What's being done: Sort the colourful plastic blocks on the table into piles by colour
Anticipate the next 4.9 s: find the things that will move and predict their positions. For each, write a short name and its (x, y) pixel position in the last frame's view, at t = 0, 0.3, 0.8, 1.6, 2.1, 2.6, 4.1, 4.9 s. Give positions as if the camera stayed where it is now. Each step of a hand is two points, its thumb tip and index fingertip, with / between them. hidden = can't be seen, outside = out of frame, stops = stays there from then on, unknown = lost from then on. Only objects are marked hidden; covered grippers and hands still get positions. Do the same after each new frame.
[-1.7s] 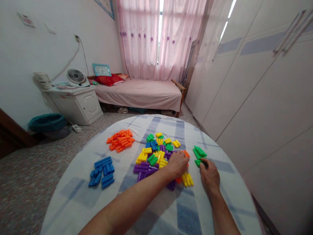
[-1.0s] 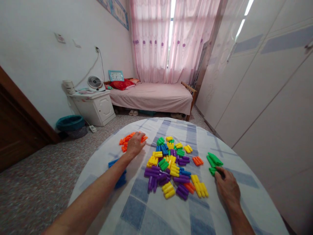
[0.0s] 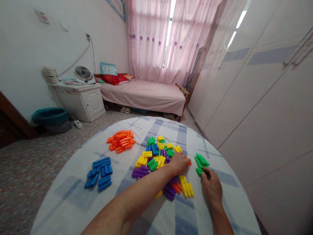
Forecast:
orange block: (189, 163) (186, 158) (117, 135) (117, 139) hidden hidden hidden hidden
green block: (200, 172) (200, 172) (200, 172) (200, 172) (200, 172) (200, 171) (195, 160) hidden
green block: (171, 153) (171, 153) (171, 153) (171, 153) (171, 153) (171, 153) (170, 152) (196, 160)
left hand: (189, 165)/(187, 163) (184, 161)/(186, 156) (120, 136)/(120, 131) (122, 139)/(120, 133) (139, 157)/(141, 152) (136, 155)/(140, 152) (139, 155)/(143, 153) (139, 155)/(144, 153)
right hand: (203, 172)/(203, 168) (203, 172)/(203, 169) (203, 172)/(202, 168) (203, 172)/(202, 168) (205, 172)/(204, 168) (196, 169)/(205, 163) (170, 155)/(172, 150) (203, 162)/(205, 159)

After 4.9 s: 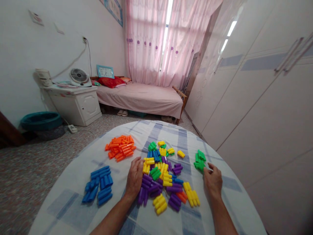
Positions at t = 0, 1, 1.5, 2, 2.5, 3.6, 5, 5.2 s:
green block: (199, 166) (203, 170) (203, 170) (203, 170) (203, 170) (196, 160) stops
purple block: (177, 168) (183, 170) (207, 187) (209, 191) stops
long purple block: (174, 188) (174, 188) (174, 188) (171, 189) (205, 177) (214, 184) stops
right hand: (206, 168)/(208, 164) (186, 169)/(183, 166) (208, 186)/(205, 181) (176, 192)/(173, 189) (209, 183)/(207, 179) (194, 164)/(197, 152) (170, 170)/(167, 161) (170, 170)/(169, 162)

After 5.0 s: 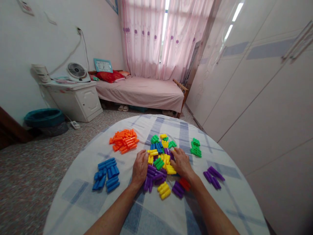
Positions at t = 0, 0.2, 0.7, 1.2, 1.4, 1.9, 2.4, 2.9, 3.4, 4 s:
purple block: (169, 153) (170, 154) (207, 159) (211, 165) stops
green block: (155, 138) (155, 138) (155, 138) (155, 138) (155, 138) (156, 137) (159, 142) (163, 136) (190, 144) (189, 147)
left hand: (147, 154)/(150, 154) (147, 154)/(150, 154) (146, 154)/(149, 153) (145, 156)/(149, 154) (145, 157)/(148, 155) (155, 138)/(154, 135) (158, 144)/(159, 141) (163, 136)/(163, 134) (187, 144)/(188, 141) (163, 138)/(164, 137)
right hand: (173, 161)/(170, 153) (172, 160)/(171, 154) (206, 165)/(209, 161) (211, 166)/(213, 163) (218, 166)/(214, 163) (222, 167)/(217, 164) (221, 166)/(216, 164) (223, 166)/(217, 164) (222, 167)/(217, 164) (219, 166)/(215, 164)

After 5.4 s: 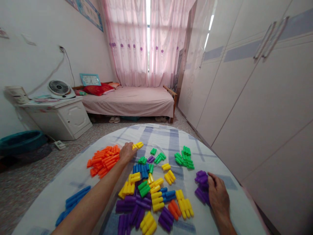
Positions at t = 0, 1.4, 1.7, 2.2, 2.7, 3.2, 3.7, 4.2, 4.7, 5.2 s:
yellow block: (170, 177) (170, 177) (172, 176) (145, 149) (139, 152) stops
green block: (162, 156) (162, 156) (162, 156) (162, 156) (162, 156) (162, 156) (162, 156) (162, 157) (175, 158) (178, 157)
left hand: (136, 148)/(134, 144) (158, 163)/(162, 158) (169, 178)/(173, 173) (144, 150)/(144, 149) (139, 160)/(140, 156) (139, 170)/(142, 164) (134, 166)/(139, 163) stops
right hand: (211, 177)/(208, 174) (210, 177)/(207, 174) (210, 177)/(208, 173) (210, 177)/(208, 173) (210, 177)/(208, 173) (210, 177)/(210, 171) (167, 161)/(163, 152) (164, 159)/(159, 154) (174, 150)/(176, 151) (158, 153)/(152, 148)

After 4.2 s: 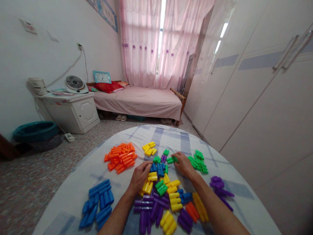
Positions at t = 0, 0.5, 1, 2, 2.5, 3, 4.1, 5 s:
green block: (175, 159) (189, 161) (192, 160) hidden hidden hidden hidden hidden
small green block: (166, 152) (166, 152) (166, 152) (190, 153) (191, 154) (191, 155) hidden hidden
green block: (156, 159) (156, 159) (156, 159) (156, 159) (156, 159) (156, 159) (192, 157) hidden
green block: (170, 161) (170, 161) (170, 161) (170, 161) (170, 161) (170, 161) (170, 161) (184, 156)
right hand: (177, 161)/(172, 155) (188, 153)/(188, 154) (172, 154)/(165, 149) (191, 151)/(190, 150) (179, 156)/(176, 152) (156, 161)/(155, 156) (172, 158)/(171, 152) (184, 156)/(183, 155)

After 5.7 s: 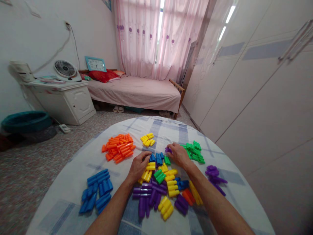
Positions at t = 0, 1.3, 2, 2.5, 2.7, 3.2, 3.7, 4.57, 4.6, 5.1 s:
small purple block: (168, 149) (204, 170) stops
purple block: (181, 205) (181, 205) (219, 178) (214, 181) stops
orange block: (188, 197) (188, 197) (188, 197) (188, 197) (188, 197) (180, 187) (171, 177) (125, 151) stops
yellow block: hidden (149, 181) (149, 181) (149, 181) (149, 181) (149, 181) (149, 181) (149, 181) (149, 181) (146, 187)
left hand: (150, 157)/(153, 154) (150, 157)/(152, 154) (150, 157)/(152, 154) (150, 157)/(152, 154) (151, 157)/(153, 154) (194, 204)/(193, 203) (173, 179)/(172, 173) (144, 166)/(144, 161) (146, 170)/(145, 164) (145, 177)/(142, 175)
right hand: (170, 152)/(168, 149) (193, 192)/(192, 184) (217, 180)/(219, 175) (222, 180)/(218, 174) (225, 179)/(221, 174) (225, 180)/(220, 174) (222, 180)/(218, 174) stops

